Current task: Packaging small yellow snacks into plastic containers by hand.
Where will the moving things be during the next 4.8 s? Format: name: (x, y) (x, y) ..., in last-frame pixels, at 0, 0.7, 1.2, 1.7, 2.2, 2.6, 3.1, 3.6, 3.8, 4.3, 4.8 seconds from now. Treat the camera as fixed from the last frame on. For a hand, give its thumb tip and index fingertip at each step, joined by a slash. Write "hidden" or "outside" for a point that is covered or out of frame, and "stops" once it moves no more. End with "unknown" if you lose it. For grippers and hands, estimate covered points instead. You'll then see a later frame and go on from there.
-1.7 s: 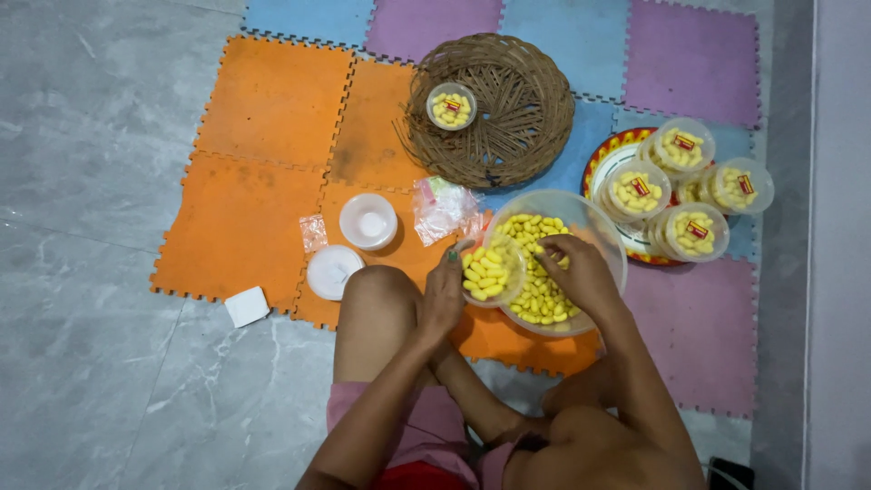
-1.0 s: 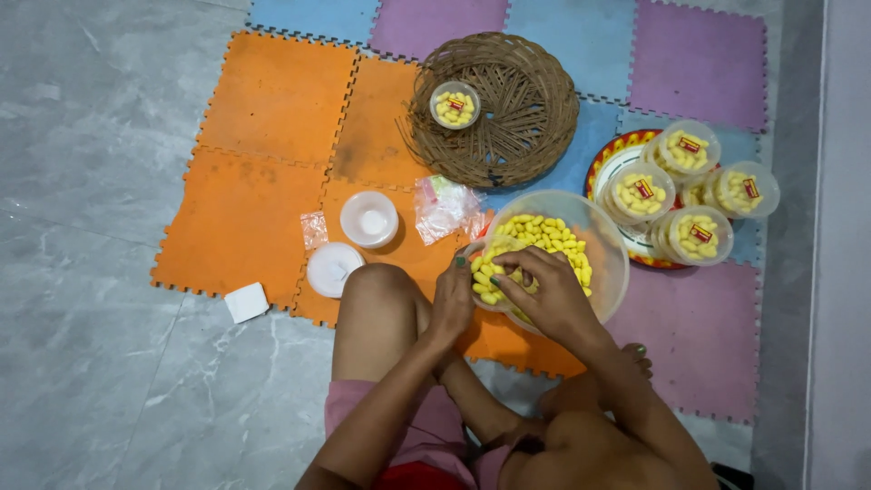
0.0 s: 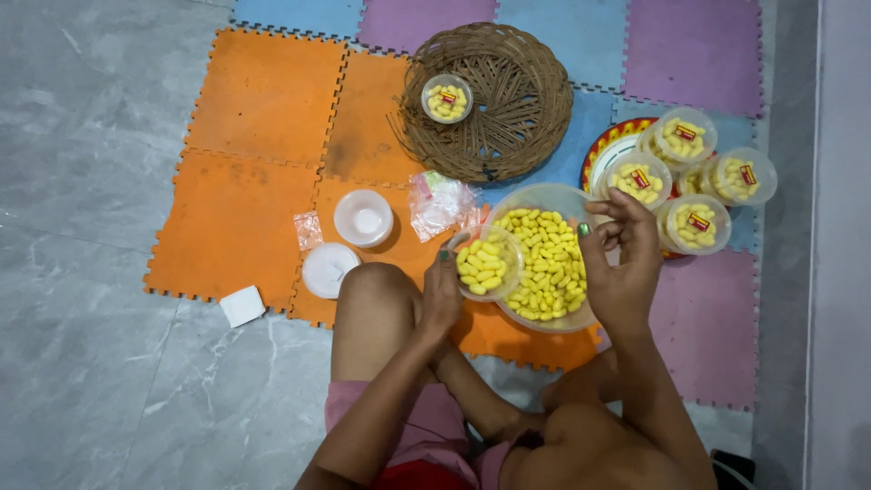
left hand: (444, 248)/(468, 232) (434, 245)/(458, 228) (440, 246)/(464, 231) (449, 251)/(473, 232) (453, 249)/(476, 233) (454, 252)/(479, 235) (458, 253)/(482, 236) stops
right hand: (587, 226)/(614, 192) (525, 250)/(521, 232) (519, 249)/(520, 238) (526, 240)/(528, 227) (525, 243)/(528, 224) (509, 261)/(504, 250) (501, 266)/(499, 249) (588, 212)/(585, 199) (590, 213)/(583, 203) (558, 234)/(557, 216) (555, 243)/(559, 213)

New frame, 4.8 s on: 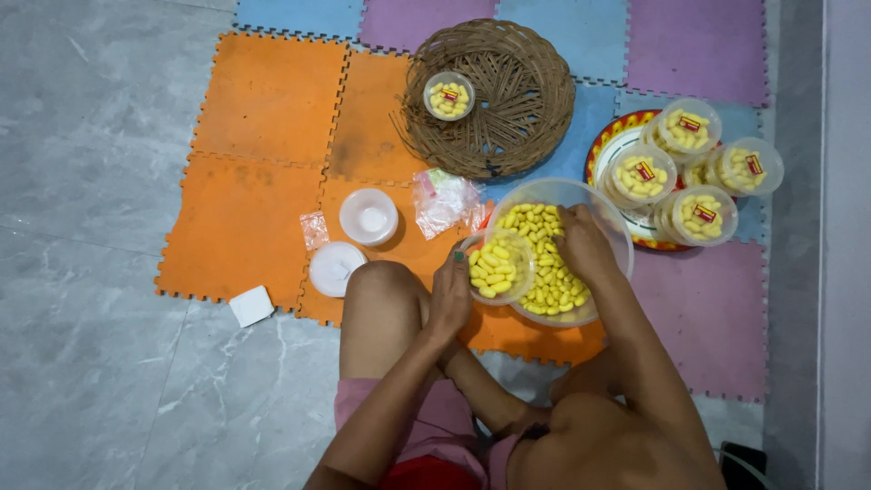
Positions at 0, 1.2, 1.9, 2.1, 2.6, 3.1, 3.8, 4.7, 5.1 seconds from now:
right hand: (557, 237)/(561, 207) (555, 242)/(550, 227) (551, 231)/(548, 213) (545, 226)/(540, 211) (504, 266)/(495, 246) (515, 255)/(507, 238) (588, 253)/(579, 241) (584, 253)/(582, 254) (582, 252)/(580, 251)

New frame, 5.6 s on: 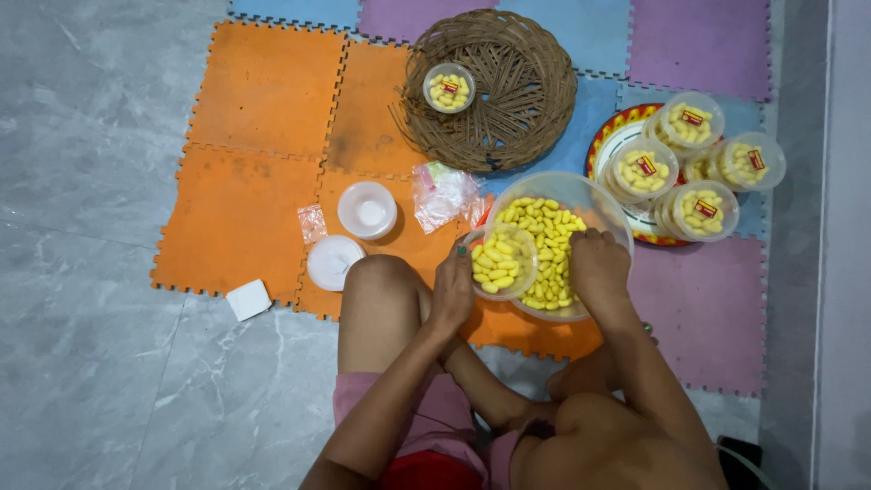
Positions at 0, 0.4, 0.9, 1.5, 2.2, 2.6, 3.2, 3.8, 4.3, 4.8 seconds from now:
right hand: (580, 250)/(577, 247) (559, 244)/(551, 226) (517, 277)/(507, 270) (556, 246)/(536, 229) (580, 230)/(574, 217) (570, 250)/(561, 246) (573, 254)/(563, 253) (570, 258)/(561, 254) (564, 261)/(560, 255) (567, 270)/(564, 259)

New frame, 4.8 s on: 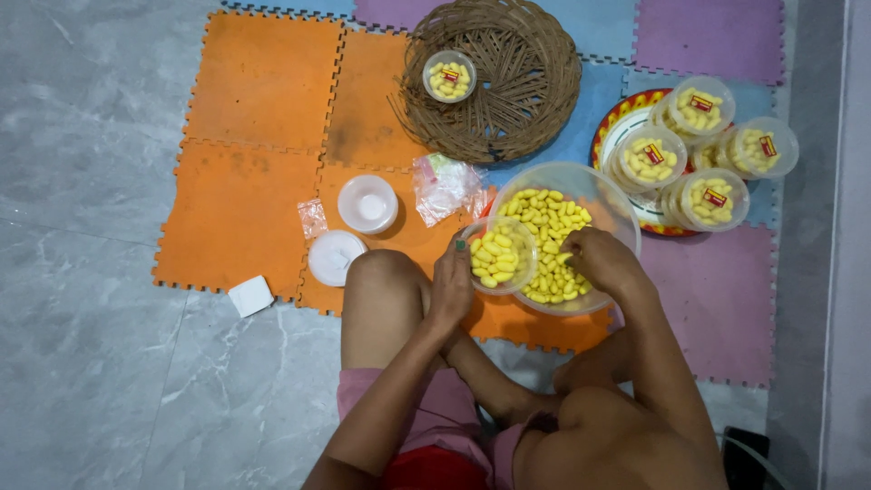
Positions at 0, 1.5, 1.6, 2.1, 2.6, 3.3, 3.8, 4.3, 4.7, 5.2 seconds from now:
small yellow snack piece: hidden hidden hidden hidden hidden (550, 249) (552, 242) (544, 236) (512, 264) hidden
right hand: (570, 261)/(566, 249) (555, 246)/(549, 223) (570, 239)/(562, 219) (585, 231)/(581, 210) (575, 245)/(565, 228) (555, 253)/(550, 243) (552, 250)/(554, 240) (547, 245)/(541, 222) (517, 271)/(507, 256) (522, 260)/(511, 249)

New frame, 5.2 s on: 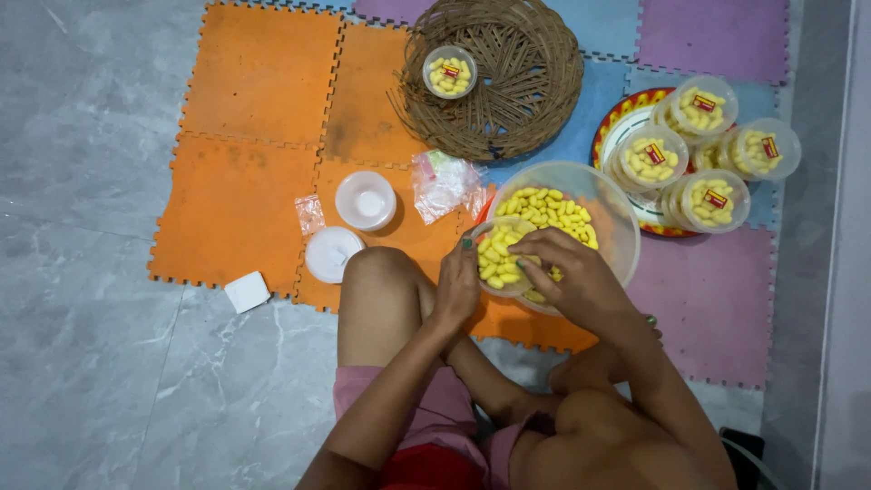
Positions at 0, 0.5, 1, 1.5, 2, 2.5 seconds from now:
small clear plastic container of yellow snacks: (506, 257) (505, 256) (491, 248) (496, 250) stops
right hand: (522, 260)/(511, 249) (581, 225)/(566, 210) (576, 246)/(566, 230) (560, 254)/(553, 236) stops

